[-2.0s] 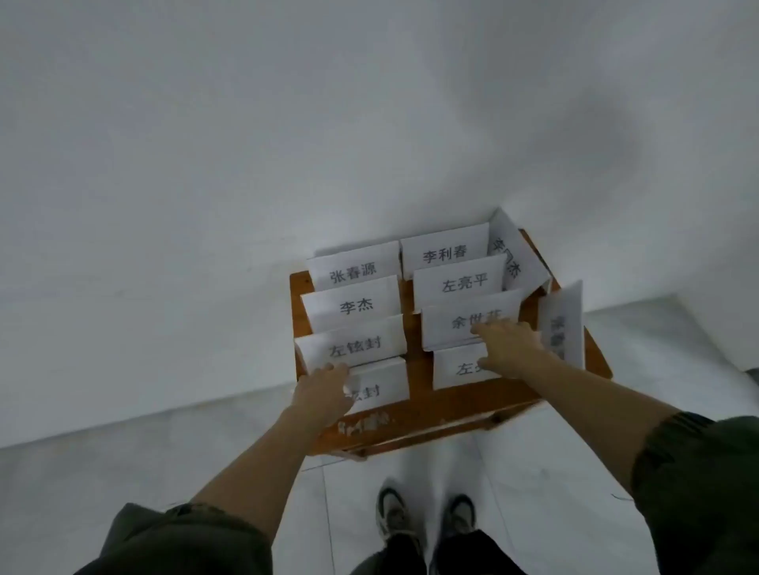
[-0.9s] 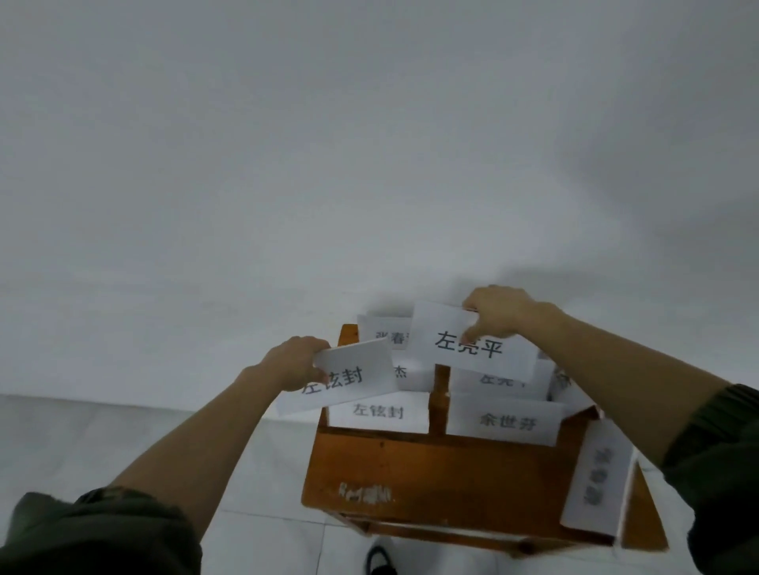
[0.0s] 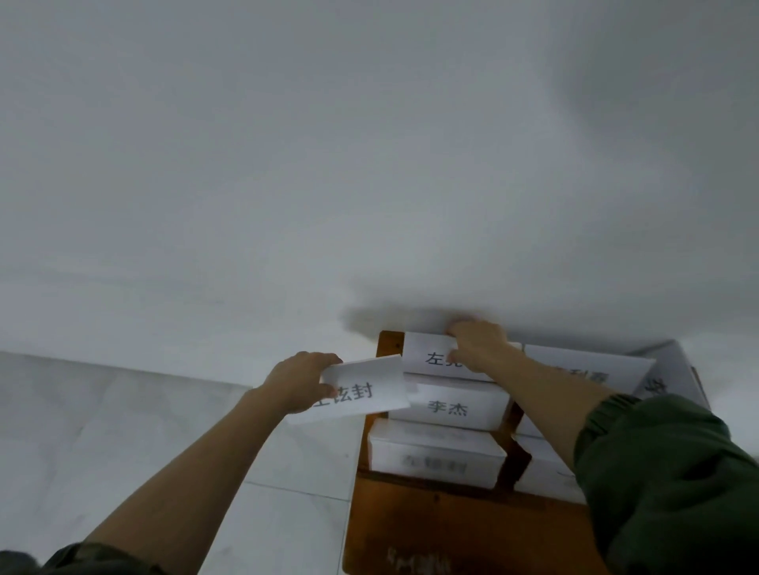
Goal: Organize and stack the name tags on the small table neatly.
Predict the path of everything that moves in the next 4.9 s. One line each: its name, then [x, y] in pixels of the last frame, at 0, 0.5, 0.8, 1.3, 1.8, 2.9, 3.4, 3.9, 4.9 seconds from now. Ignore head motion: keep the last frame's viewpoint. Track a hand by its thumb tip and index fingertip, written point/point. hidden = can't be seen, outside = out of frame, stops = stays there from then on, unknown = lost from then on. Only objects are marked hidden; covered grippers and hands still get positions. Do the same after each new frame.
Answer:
white name tag 左铉封: [346, 391] [405, 344] [459, 348] [466, 353] [473, 357] hidden hidden hidden hidden
white name tag 余世芬: [555, 472] [555, 472] [555, 472] [555, 472] [555, 472] [469, 351] [459, 351] [515, 359] hidden
white name tag 左铉封: [435, 455] [435, 455] [435, 455] [435, 455] [435, 455] [444, 456] [444, 457] [441, 360] [468, 351]
white name tag 左亮平: [530, 427] [530, 427] [530, 427] [530, 427] [530, 427] [530, 427] [530, 427] [530, 427] [574, 423]
left hand: [337, 388]/[343, 364] [395, 342]/[398, 318] [453, 343]/[454, 325] [459, 350]/[455, 331] [492, 449]/[468, 409] [426, 462]/[425, 435] [422, 464]/[423, 433] [429, 366]/[431, 333] [455, 346]/[456, 316]
right hand: [443, 357]/[448, 336] [508, 341]/[502, 316] [564, 349]/[560, 329] [583, 384]/[578, 367] [576, 474]/[579, 424] [469, 343]/[464, 317] [458, 352]/[458, 327] [548, 334]/[547, 320] [584, 418]/[578, 394]

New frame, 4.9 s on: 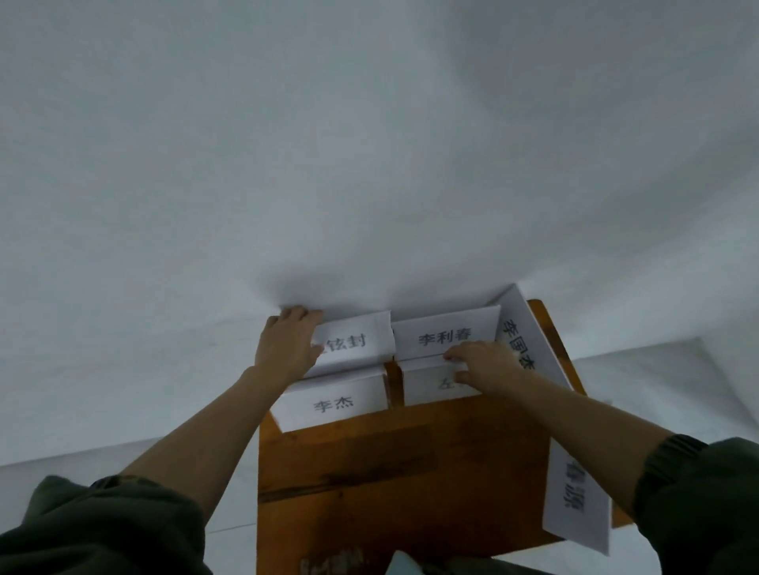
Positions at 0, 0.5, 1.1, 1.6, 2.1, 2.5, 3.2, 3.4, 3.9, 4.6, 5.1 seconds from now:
white name tag 左亮平: [454, 379] [462, 358] [354, 328] [334, 341] hidden hidden hidden hidden hidden hidden hidden
white name tag 李杰: [332, 401] [333, 400] [340, 415] [331, 446] [295, 369] [325, 334] [329, 337] [329, 337] [329, 337] hidden hidden
white name tag 李利春: [446, 336] [446, 336] [446, 336] [446, 336] [446, 336] [446, 336] [449, 334] [462, 317] [357, 320] [331, 335] [326, 331]
left hand: [322, 344]/[318, 314] [319, 415]/[314, 374] [295, 409]/[306, 389] [285, 446]/[292, 425] [226, 377]/[234, 355] [273, 323]/[282, 308] [284, 327]/[292, 308] [286, 327]/[294, 308] [277, 351]/[275, 327] [275, 367]/[269, 354] [394, 416]/[391, 407]
right hand: [451, 376]/[446, 354] [457, 350]/[452, 333] [343, 319]/[336, 294] [322, 331]/[323, 321] [368, 314]/[368, 299] [438, 320]/[435, 299] [454, 315]/[448, 306] [468, 292]/[459, 283] [361, 289]/[353, 282] [337, 315]/[326, 288] [531, 321]/[528, 309]

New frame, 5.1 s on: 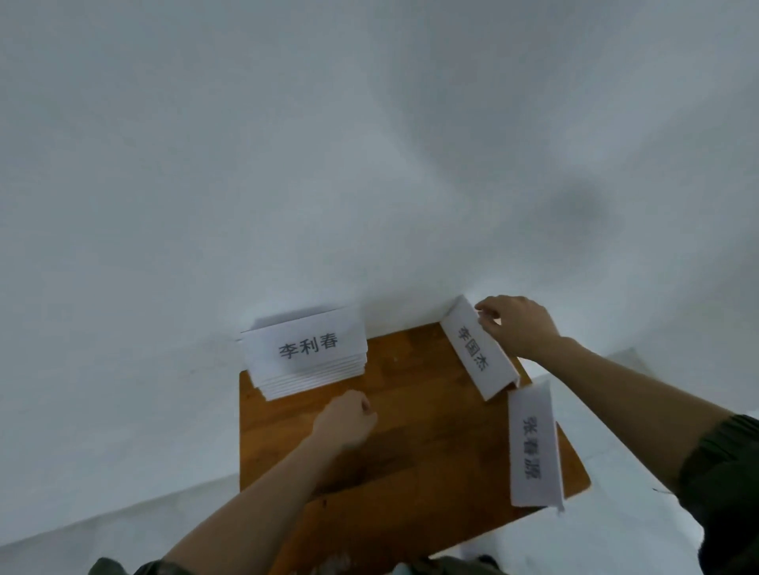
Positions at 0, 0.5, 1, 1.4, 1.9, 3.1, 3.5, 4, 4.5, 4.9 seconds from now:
white name tag 张春源: [535, 447] [562, 449] [561, 453] [492, 490] [362, 396] [297, 345] hidden hidden hidden hidden
white name tag 李国杰: [478, 347] [478, 347] [478, 347] [483, 347] [461, 359] [362, 315] [311, 332] [311, 340] [313, 345] [315, 352]
left hand: [374, 412]/[370, 407] [565, 468]/[529, 461] [544, 469]/[525, 462] [464, 506]/[447, 496] [318, 421]/[314, 393] [258, 345]/[252, 325] [257, 368]/[254, 338] [230, 351]/[243, 362] [253, 351]/[271, 350] [242, 337]/[284, 353]
right hand: [479, 314]/[477, 308] [581, 388]/[557, 376] [540, 361]/[533, 360] [489, 370]/[497, 355] [481, 368]/[478, 355] [397, 309]/[374, 282] [331, 320]/[315, 295] [383, 309]/[382, 319] [358, 327]/[348, 338] [354, 321]/[340, 346]

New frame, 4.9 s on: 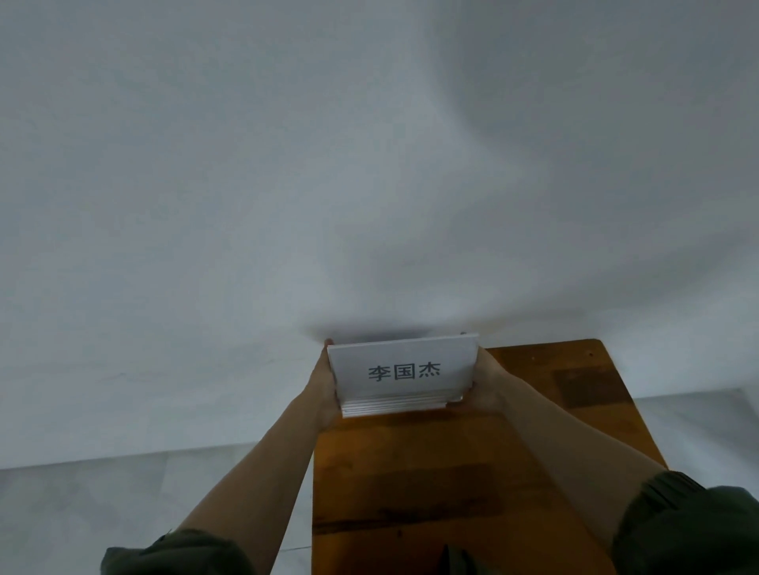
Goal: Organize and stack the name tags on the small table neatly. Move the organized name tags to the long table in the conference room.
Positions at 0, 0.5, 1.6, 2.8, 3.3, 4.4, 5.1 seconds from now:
white name tag 李国杰: [403, 369] [417, 400] hidden hidden hidden hidden hidden
stack of white name tags: [403, 378] [416, 406] hidden hidden hidden hidden hidden
left hand: [328, 341]/[369, 364] [339, 382]/[376, 391] unknown
right hand: [451, 339]/[428, 362] [472, 335]/[435, 376] unknown

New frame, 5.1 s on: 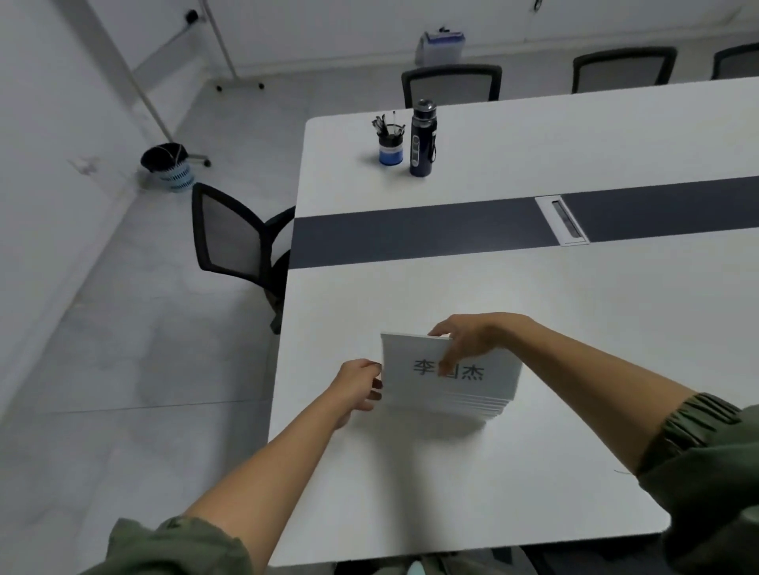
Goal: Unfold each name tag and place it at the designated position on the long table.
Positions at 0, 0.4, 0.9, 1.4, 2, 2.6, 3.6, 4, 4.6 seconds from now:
white name tag 李国杰: [449, 369] [405, 303] [231, 349] [171, 290] [201, 219] [292, 216] [386, 229] [410, 235] [416, 227]
left hand: [378, 369]/[386, 375] [304, 343]/[309, 343] [71, 412]/[82, 407] [34, 323]/[46, 321] [81, 199]/[93, 203] [217, 168]/[229, 173] [348, 192]/[360, 191] [356, 201]/[370, 194] [356, 202]/[370, 198]
right hand: [446, 373]/[432, 348] [388, 313]/[380, 297] [173, 364]/[184, 354] [117, 289]/[128, 286] [155, 203]/[168, 205] [261, 189]/[274, 192] [372, 200]/[390, 209] [396, 208]/[420, 214] [412, 214]/[427, 209]

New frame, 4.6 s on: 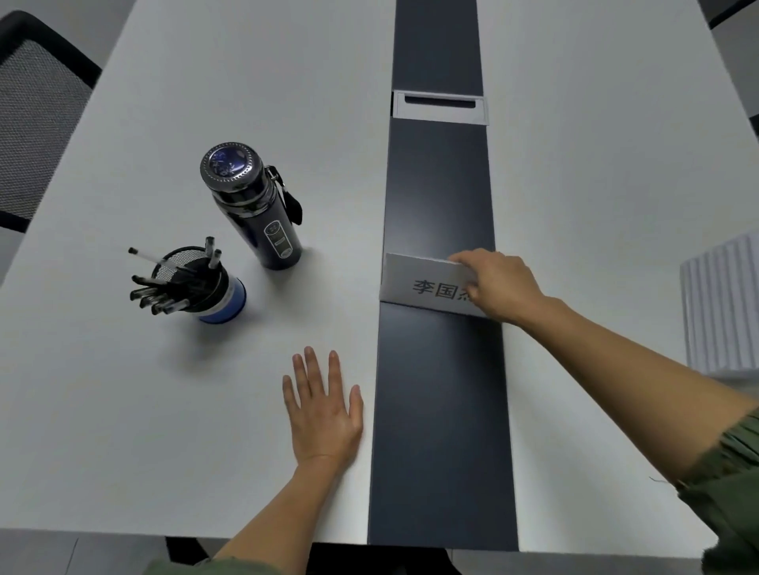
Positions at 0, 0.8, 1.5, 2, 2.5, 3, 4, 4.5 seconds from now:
white name tag 张春源: hidden outside outside outside outside outside [708, 244] [692, 251]
white name tag 李国杰: [441, 287] [448, 265] [439, 265] stops
left hand: [351, 387]/[326, 358] [351, 389]/[327, 356] [525, 525]/[502, 488] outside/[730, 478] outside outside outside/[709, 242] [747, 233]/[704, 247]
right hand: [467, 284]/[450, 259] [488, 297]/[488, 253] outside/[744, 558] outside outside outside outside outside

